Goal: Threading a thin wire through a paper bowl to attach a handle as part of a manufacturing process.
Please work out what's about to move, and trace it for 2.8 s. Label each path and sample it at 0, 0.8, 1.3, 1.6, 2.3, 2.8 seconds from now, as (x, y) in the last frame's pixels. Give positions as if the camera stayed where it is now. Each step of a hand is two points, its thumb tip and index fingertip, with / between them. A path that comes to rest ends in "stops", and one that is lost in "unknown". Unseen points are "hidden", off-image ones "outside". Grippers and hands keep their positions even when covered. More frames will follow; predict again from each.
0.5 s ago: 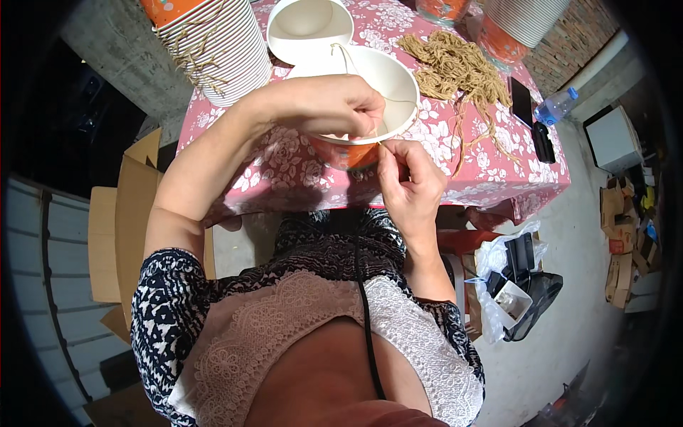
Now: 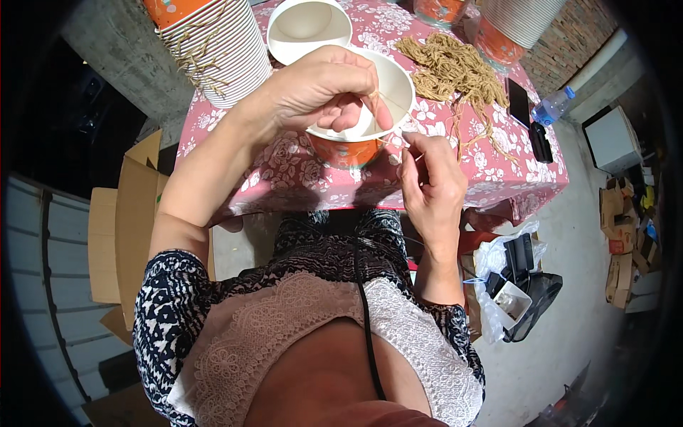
thin tan twine handle: (381, 140) (411, 111) (403, 128) (394, 133) (397, 129) (400, 130)
left hand: (374, 89)/(364, 99) (399, 121)/(395, 124) (400, 124)/(396, 122) (400, 126)/(399, 120) (401, 119)/(411, 99) (398, 99)/(408, 91)
right hand: (407, 153)/(408, 138) (425, 109)/(427, 99) (412, 134)/(419, 136) (399, 145)/(401, 144) (393, 132)/(407, 126) (395, 135)/(407, 122)

